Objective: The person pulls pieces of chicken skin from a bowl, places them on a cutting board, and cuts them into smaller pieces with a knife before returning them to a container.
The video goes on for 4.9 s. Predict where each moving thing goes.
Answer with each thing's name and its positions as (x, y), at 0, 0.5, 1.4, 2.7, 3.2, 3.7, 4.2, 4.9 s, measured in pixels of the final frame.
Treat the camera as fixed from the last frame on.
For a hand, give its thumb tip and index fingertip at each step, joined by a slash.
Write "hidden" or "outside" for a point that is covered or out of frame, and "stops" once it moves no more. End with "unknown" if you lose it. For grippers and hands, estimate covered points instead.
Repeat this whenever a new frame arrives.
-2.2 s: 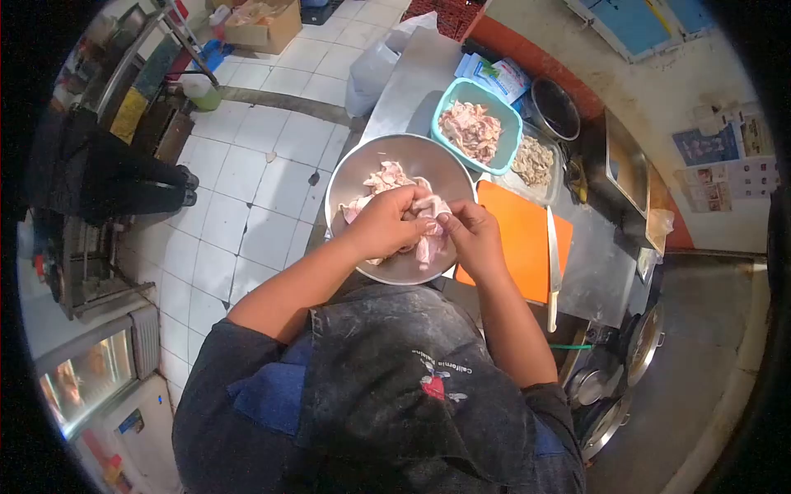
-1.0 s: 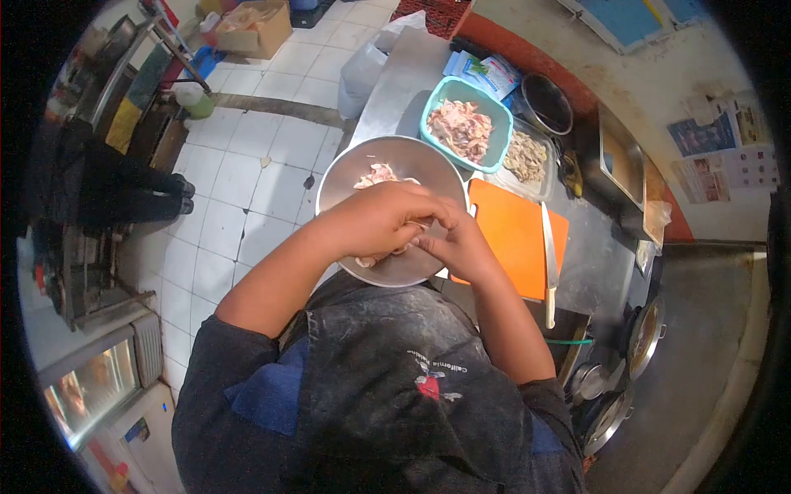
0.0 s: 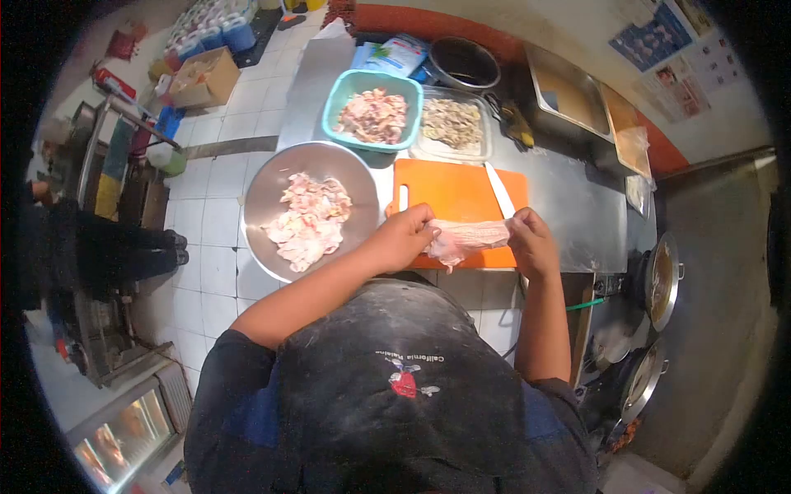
large knife with white handle: (507, 207) (517, 222) (519, 262) (513, 255) (525, 242) (507, 249) (497, 253) (522, 256)
piece of raw chicken skin: (467, 237) (480, 223) (483, 225) (479, 228) (494, 233) (473, 230) (479, 224) (488, 226)
left hand: (437, 231)/(432, 228) (459, 210)/(450, 195) (476, 216)/(474, 213) (463, 223)/(459, 216) (495, 219)/(499, 213) (457, 254)/(442, 237) (467, 237)/(463, 234) (458, 223)/(448, 202)
right hand: (513, 218)/(514, 221) (522, 263)/(533, 243) (542, 297)/(543, 296) (535, 290)/(539, 286) (539, 270)/(540, 270) (527, 281)/(528, 278) (521, 280)/(521, 279) (543, 281)/(541, 280)

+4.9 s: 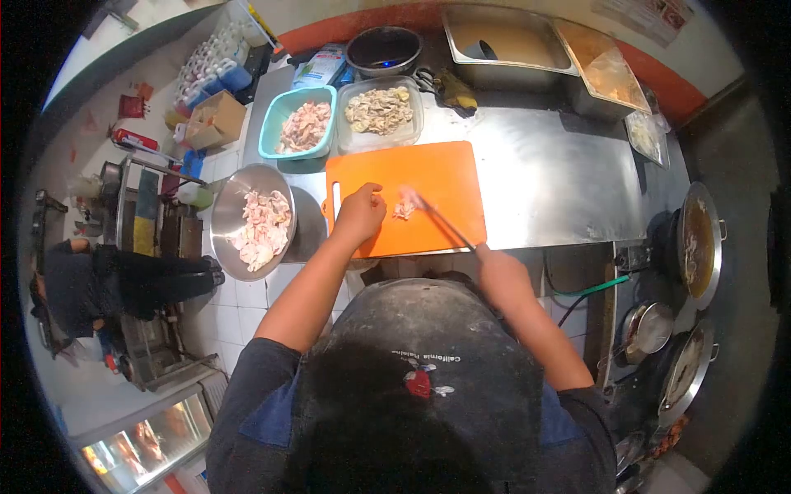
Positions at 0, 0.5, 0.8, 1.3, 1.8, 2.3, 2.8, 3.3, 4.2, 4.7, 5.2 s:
large knife with white handle: (455, 231) (495, 223) (493, 235) (469, 205) (453, 189) (459, 201) stops
piece of raw chicken skin: (407, 204) (416, 212) (306, 107) hidden hidden hidden hidden hidden hidden hidden hidden
piece of raw chicken skin: hidden hidden hidden hidden hidden (274, 213) (229, 218) (234, 224) (245, 231) (228, 221) (288, 205)
left hand: (386, 208)/(376, 189) (413, 222)/(414, 210) (314, 118)/(307, 98) (270, 229)/(258, 206) (239, 218)/(243, 215) (269, 210)/(273, 205) (224, 223)/(226, 214) (226, 222)/(228, 223) (235, 220)/(240, 219) (226, 200)/(233, 205) (285, 179)/(289, 183)
right hand: (490, 258)/(492, 257) (511, 267)/(520, 265) (509, 275)/(518, 273) (485, 249)/(488, 236) (443, 239)/(451, 214) (340, 251)/(339, 223) (235, 229)/(241, 218) (242, 221)/(246, 225) (262, 233)/(260, 231) (238, 239)/(221, 222) (304, 227)/(294, 216)

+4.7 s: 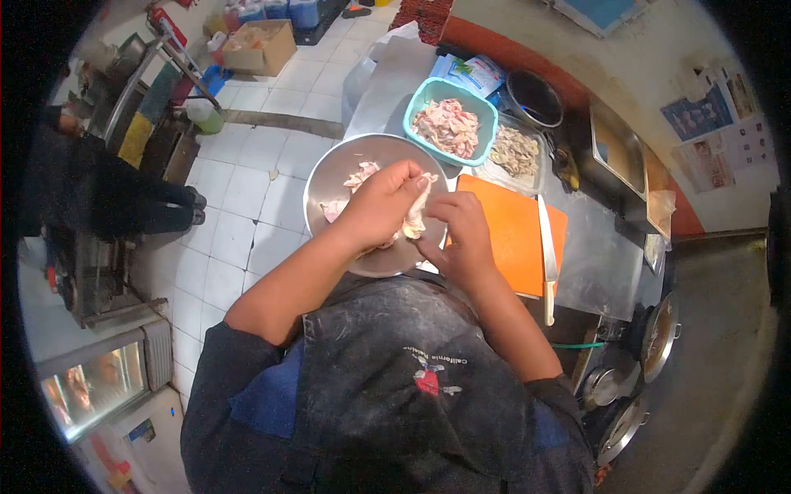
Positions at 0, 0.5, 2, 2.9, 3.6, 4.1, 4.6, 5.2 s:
large knife with white handle: (549, 259) (549, 259) (548, 253) (529, 281) (526, 238) (554, 299) (566, 297) (557, 291)
piece of raw chicken skin: (417, 210) (512, 236) (533, 238) (530, 234) (534, 231) (534, 235) (538, 246) hidden
left hand: (422, 183)/(424, 191) (514, 207)/(508, 211) (523, 245)/(522, 227) (515, 240)/(513, 236) (529, 241)/(526, 237) (518, 239)/(517, 233) (538, 247)/(539, 234) (469, 130)/(469, 118)
right hand: (419, 238)/(425, 213) (516, 262)/(526, 253) (552, 285)/(559, 276) (549, 317)/(550, 313) (548, 265)/(547, 266) (569, 331)/(573, 327) (571, 331)/(576, 328) (567, 325)/(571, 320)

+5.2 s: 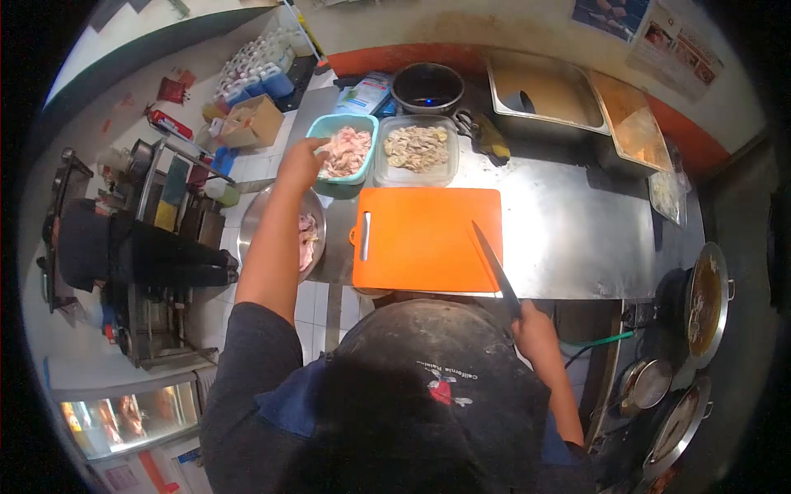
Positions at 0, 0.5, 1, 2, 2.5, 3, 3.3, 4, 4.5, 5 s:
large knife with white handle: (503, 282) (475, 240) (466, 243) (466, 243) (466, 243) (466, 243) (466, 243) (467, 233) (485, 248) (441, 269)
piece of raw chicken skin: hidden hidden (261, 220) (250, 238) (258, 235) (267, 237) (264, 225) (426, 239) (439, 237) (440, 237)
left hand: (324, 153)/(324, 143) (299, 242)/(298, 222) (263, 217)/(269, 212) (247, 235)/(247, 234) (252, 235)/(255, 220) (250, 226)/(255, 220) (246, 230)/(250, 222) (396, 271)/(396, 263) (415, 260)/(413, 252) (414, 254)/(413, 249)
right hand: (517, 320)/(523, 314) (485, 276)/(492, 269) (381, 264)/(385, 241) (256, 239)/(259, 237) (262, 224)/(262, 224) (287, 240)/(291, 227) (281, 232)/(285, 226) (476, 260)/(477, 248) (495, 288)/(499, 279) (465, 295)/(466, 296)

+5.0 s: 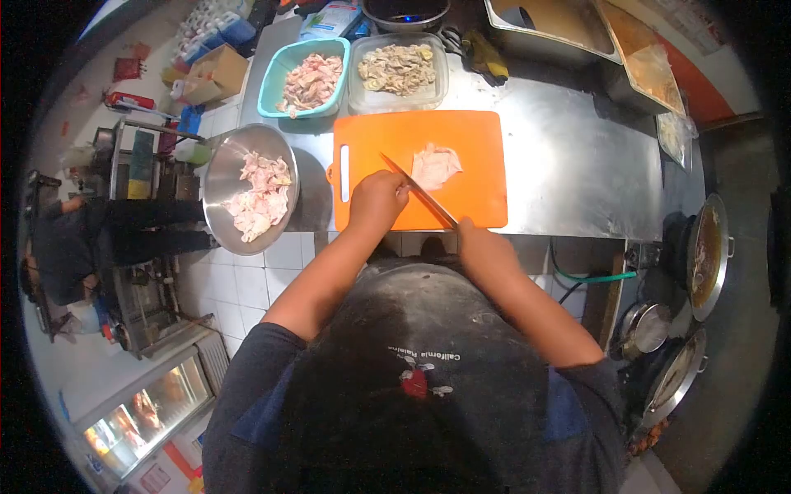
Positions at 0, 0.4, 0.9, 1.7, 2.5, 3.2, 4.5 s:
large knife with white handle: (436, 205) (476, 232) (438, 182) (492, 219) (494, 223) (505, 209) (397, 172)
left hand: (404, 189)/(402, 184) (316, 111)/(318, 106) (429, 189)/(422, 177) (401, 193)/(400, 182) (424, 165)/(420, 163) (430, 187)/(422, 162) (251, 203)/(253, 193)
right hand: (467, 234)/(468, 235) (504, 279)/(511, 269) (470, 211)/(473, 210) (522, 265)/(527, 258) (529, 264)/(531, 260) (521, 257)/(527, 249) (404, 164)/(412, 153)

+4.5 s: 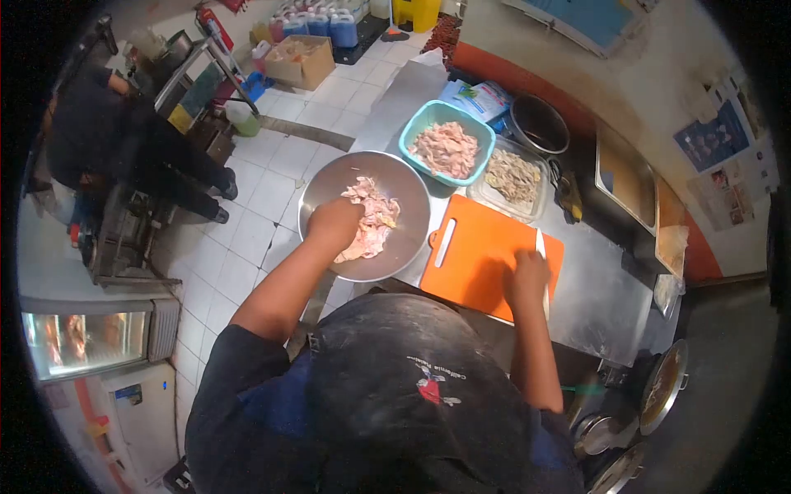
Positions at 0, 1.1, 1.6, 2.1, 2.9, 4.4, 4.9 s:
large knife with white handle: (544, 282) (505, 271) (505, 271) (505, 271) (505, 271) (557, 310) (566, 313)
piece of raw chicken skin: hidden (358, 202) (359, 196) (368, 199) (472, 258) (534, 276) (548, 263)
left hand: (351, 224)/(355, 215) (364, 190)/(373, 193) (346, 177)/(359, 184) (346, 188)/(355, 171) (438, 235)/(442, 225) (541, 268)/(541, 265) (541, 272)/(543, 247)
right hand: (509, 264)/(517, 258) (360, 218)/(367, 192) (377, 199)/(380, 198) (400, 200)/(400, 196) (503, 259)/(505, 262) (551, 349)/(560, 333) (555, 353)/(563, 339)

